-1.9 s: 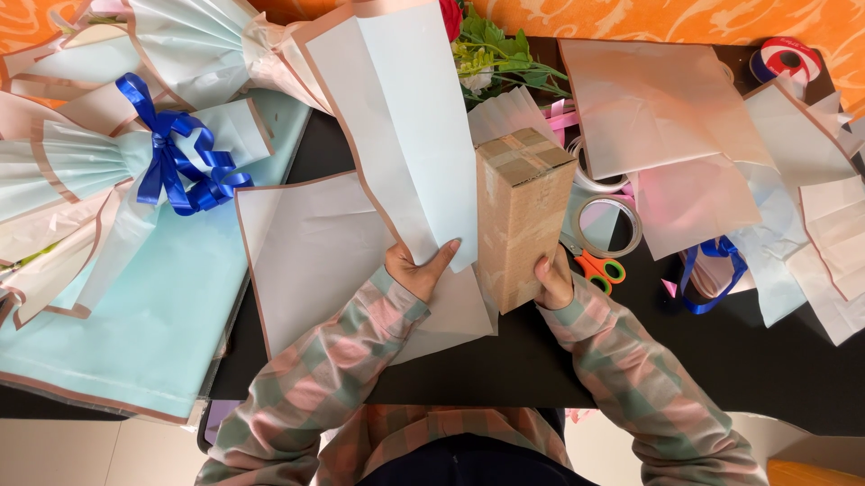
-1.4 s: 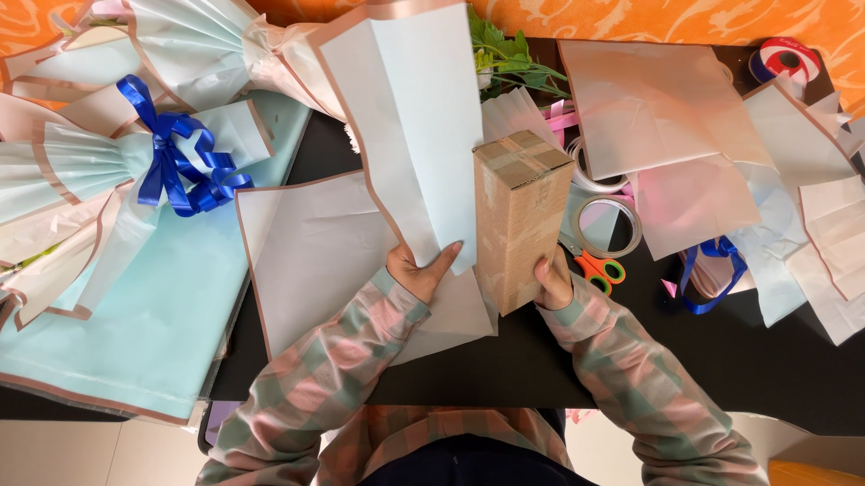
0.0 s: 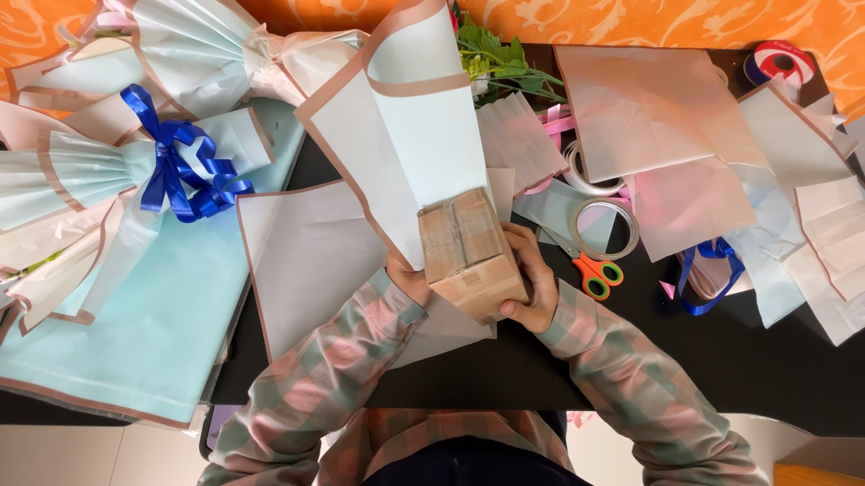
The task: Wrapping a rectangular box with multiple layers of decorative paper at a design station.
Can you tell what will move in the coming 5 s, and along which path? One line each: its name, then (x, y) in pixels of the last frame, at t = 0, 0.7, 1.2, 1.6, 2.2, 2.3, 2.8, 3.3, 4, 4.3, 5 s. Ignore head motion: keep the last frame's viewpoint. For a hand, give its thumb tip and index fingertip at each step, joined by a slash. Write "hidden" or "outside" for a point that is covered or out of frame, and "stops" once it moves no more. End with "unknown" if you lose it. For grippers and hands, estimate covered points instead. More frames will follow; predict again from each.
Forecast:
brown cardboard box: (473, 257) (504, 230) (520, 219) (518, 221) (517, 222) (518, 223) (523, 223) (530, 217) (547, 206) (534, 214) (493, 230)
light blue wrapping sheet with bronze border: (403, 128) (420, 126) (442, 125) (436, 131) (422, 133) (421, 133) (415, 137) (423, 134) (445, 133) (425, 146) (392, 153)
left hand: (452, 255)/(445, 252) (458, 264)/(449, 259) (463, 265)/(456, 273) (463, 248)/(449, 273) (464, 260)/(456, 251) (464, 261)/(457, 248) (463, 251)/(455, 246) (464, 274)/(456, 264) (413, 262)/(456, 260) (460, 275)/(456, 270) (453, 285)/(459, 262)
right hand: (504, 312)/(495, 235) (524, 287)/(513, 236) (543, 253)/(513, 240) (542, 253)/(507, 243) (536, 266)/(507, 233) (535, 269)/(509, 229) (541, 271)/(519, 224) (546, 265)/(521, 223) (564, 251)/(545, 212) (557, 256)/(534, 222) (486, 283)/(502, 225)

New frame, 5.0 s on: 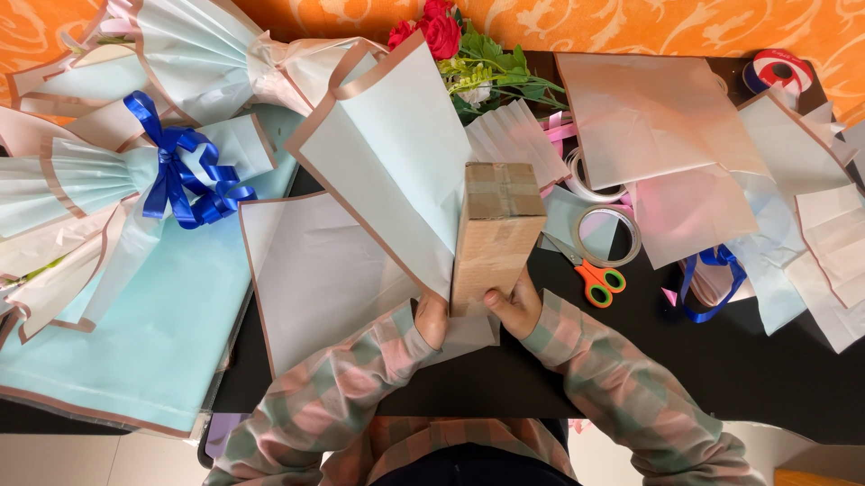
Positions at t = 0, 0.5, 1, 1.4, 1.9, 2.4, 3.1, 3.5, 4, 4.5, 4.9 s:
brown cardboard box: (496, 236) (492, 236) (501, 228) (501, 238) (501, 233) (524, 209) (515, 212) (510, 220) (484, 232) (467, 263) (473, 253)
light blue wrapping sheet with bronze border: (395, 159) (397, 156) (409, 148) (399, 152) (404, 153) (454, 130) (440, 127) (422, 138) (393, 144) (376, 158) (364, 174)
left hand: (456, 292)/(462, 268) (445, 281)/(441, 247) (421, 275)/(448, 289) (469, 292)/(463, 267) (468, 288)/(454, 264) (452, 282)/(458, 242) (480, 297)/(466, 248) (475, 293)/(465, 274) (478, 282)/(468, 264) (476, 290)/(460, 255) (470, 300)/(454, 258)
right hand: (489, 290)/(505, 231) (477, 290)/(495, 233) (483, 283)/(524, 212) (471, 290)/(503, 230) (472, 287)/(495, 235) (509, 260)/(517, 221) (491, 268)/(514, 217) (477, 282)/(508, 222) (474, 293)/(516, 227) (469, 287)/(507, 232) (474, 305)/(502, 223)

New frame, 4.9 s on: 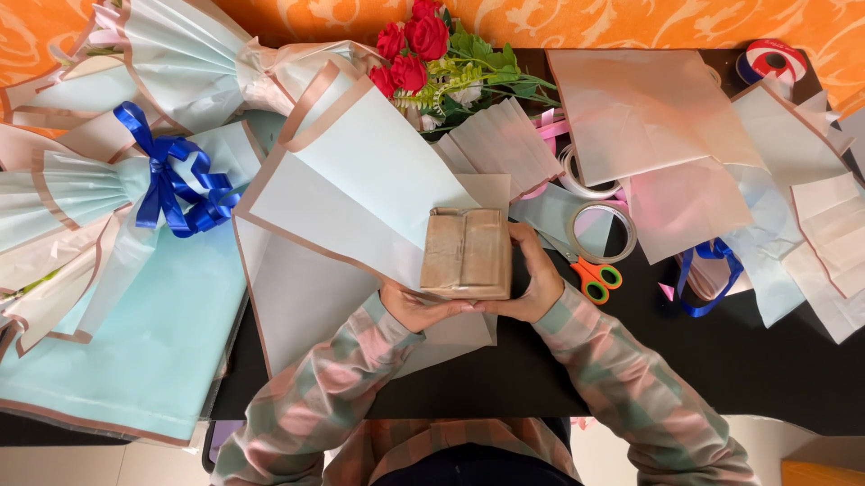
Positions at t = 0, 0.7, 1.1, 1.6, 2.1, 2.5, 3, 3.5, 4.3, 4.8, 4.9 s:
brown cardboard box: (466, 255) (486, 260) (468, 263) (465, 261) (459, 261) (467, 258) (474, 257) (479, 265) (481, 270) (501, 226) (520, 209)
light blue wrapping sheet with bronze border: (354, 178) (365, 196) (360, 208) (355, 209) (350, 216) (355, 216) (353, 217) (355, 227) (357, 230) (367, 233) (382, 242)
left hand: (464, 302)/(447, 261) (387, 304)/(403, 243) (340, 289)/(396, 221) (304, 267)/(358, 206) (310, 219)/(348, 197) (313, 210)/(323, 213) (313, 223)/(334, 230) (329, 201)/(327, 213) (316, 201)/(314, 217) (316, 200)/(311, 210) (334, 204)/(326, 210)
right hand: (469, 307)/(495, 224) (491, 329)/(484, 277) (486, 331)/(474, 263) (483, 317)/(472, 256) (480, 315)/(470, 254) (489, 309)/(476, 254) (495, 308)/(471, 258) (507, 308)/(477, 260) (514, 317)/(479, 270) (515, 256)/(503, 233) (513, 238)/(521, 207)

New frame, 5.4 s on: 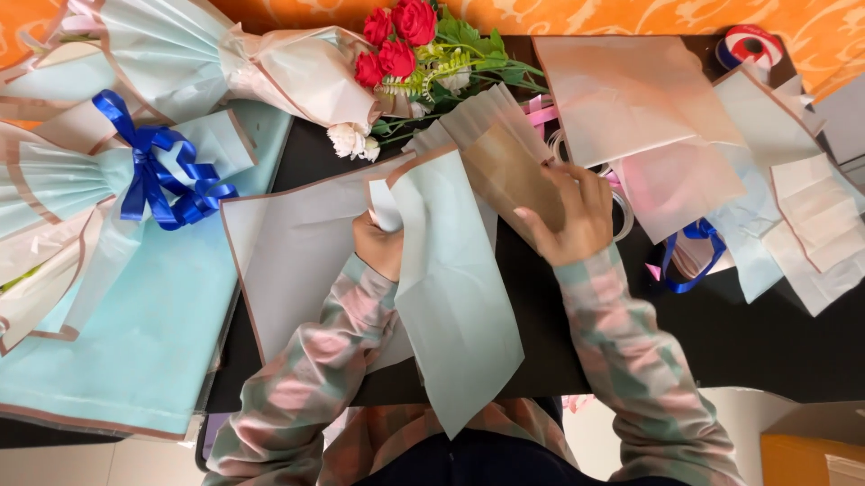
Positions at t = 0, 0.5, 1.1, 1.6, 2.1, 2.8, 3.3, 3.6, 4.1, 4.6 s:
brown cardboard box: (515, 182) (535, 189) stops
light blue wrapping sheet with bronze border: (449, 277) (491, 238) (506, 202) (485, 157) (493, 130) (498, 157) (484, 143) (498, 142) (517, 102) (512, 125)
left hand: (421, 206)/(406, 240) (470, 209)/(468, 213) (466, 161)/(469, 142) (403, 108)/(386, 133) (372, 104)/(387, 123) (473, 200)/(473, 136) (440, 158)/(466, 169) (415, 147)/(436, 117) (365, 143)/(381, 135) (454, 141)/(468, 135)
right hand: (514, 211)/(541, 171) (452, 271)/(488, 190) (577, 143)/(573, 148) (624, 104)/(604, 98) (633, 104)/(608, 107) (553, 138)/(525, 139) (519, 157)/(510, 164) (573, 123)/(560, 133) (657, 92)/(635, 101) (588, 140)/(562, 149)

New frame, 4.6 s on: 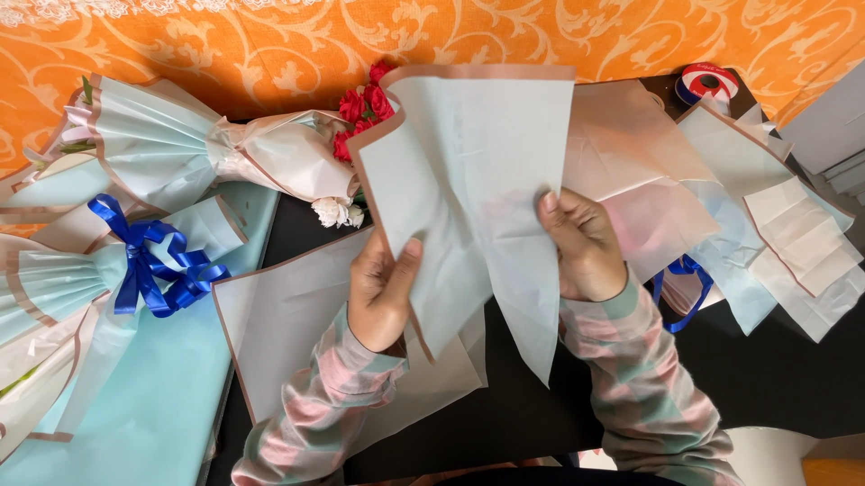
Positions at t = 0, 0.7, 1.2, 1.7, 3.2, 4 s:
light blue wrapping sheet with bronze border: (473, 203) (432, 207) (474, 203) (425, 195) (467, 196) (460, 244)
left hand: (415, 231)/(427, 223) (446, 243)/(427, 252) (464, 259)/(449, 205) (397, 218)/(414, 252) (382, 215)/(359, 189) (360, 211)/(363, 219)
right hand: (551, 204)/(528, 214) (463, 255)/(460, 250) (478, 226)/(465, 227) (472, 222)/(463, 225) (555, 183)/(550, 200) (517, 204)/(512, 219)

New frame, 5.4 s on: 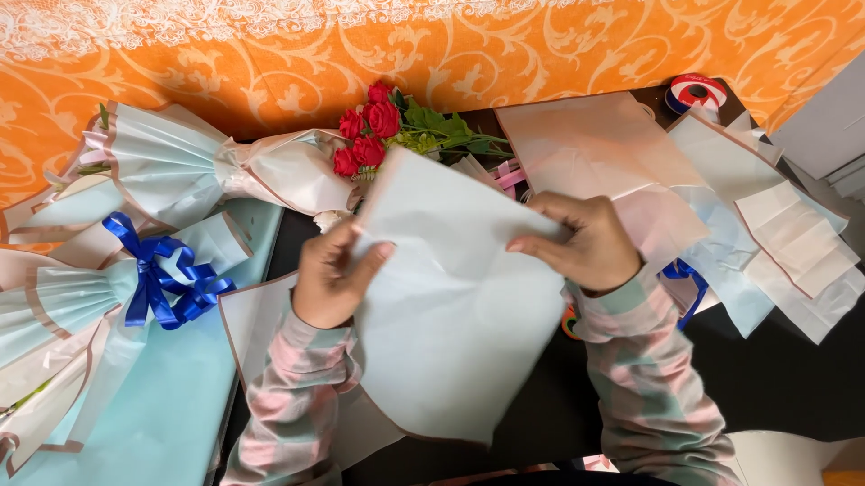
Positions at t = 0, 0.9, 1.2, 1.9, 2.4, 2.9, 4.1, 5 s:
light blue wrapping sheet with bronze border: (453, 290) (458, 216) (473, 215) (480, 287) (448, 295) (374, 321) (385, 349) (386, 352)
left hand: (386, 251)/(381, 249) (306, 220)/(301, 240) (319, 266)/(307, 298) (299, 234)/(313, 195) (299, 233)/(300, 213) (262, 257)/(276, 267) (371, 391)/(354, 389) (415, 384)/(366, 342)
right hand: (508, 237)/(517, 227) (575, 191)/(578, 182) (589, 179)/(592, 175) (605, 208)/(596, 212) (592, 225)/(583, 235) (524, 246)/(510, 246) (461, 357)/(458, 359) (467, 345)/(467, 359)

